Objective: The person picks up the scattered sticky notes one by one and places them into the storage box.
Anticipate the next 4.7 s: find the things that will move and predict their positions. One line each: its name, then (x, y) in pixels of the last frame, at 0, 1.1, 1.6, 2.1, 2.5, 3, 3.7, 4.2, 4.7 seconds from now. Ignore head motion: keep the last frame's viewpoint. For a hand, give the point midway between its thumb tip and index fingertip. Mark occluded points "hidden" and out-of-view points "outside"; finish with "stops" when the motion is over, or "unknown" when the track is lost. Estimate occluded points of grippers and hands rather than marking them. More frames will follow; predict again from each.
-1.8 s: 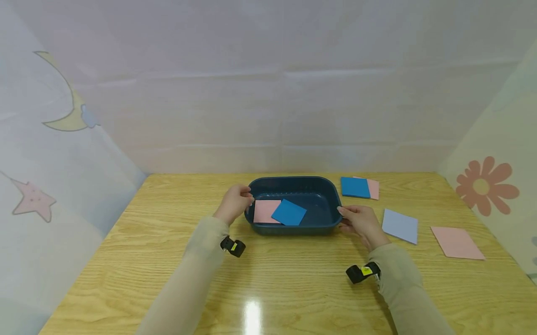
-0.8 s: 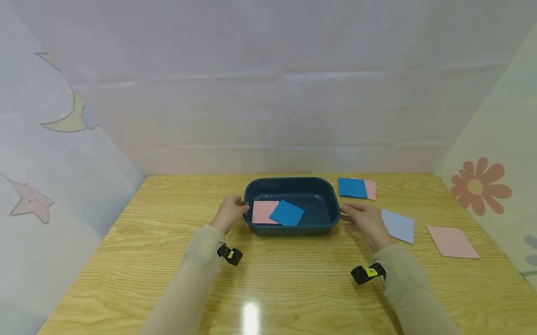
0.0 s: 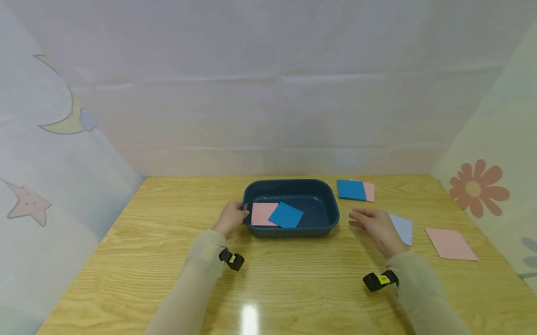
right hand: (358, 212) (380, 215) (392, 216) (399, 216) (401, 217) (397, 224) (398, 225) (397, 226) (399, 230)

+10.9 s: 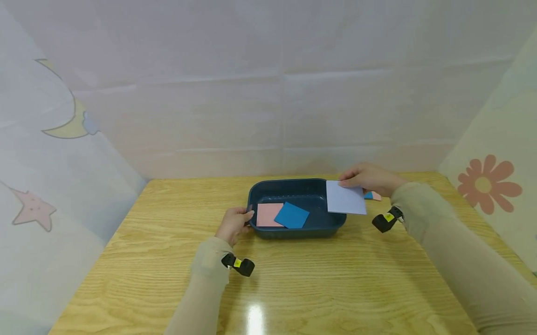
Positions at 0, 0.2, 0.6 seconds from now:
lavender sticky note pad: (346, 197) (341, 196) (335, 196)

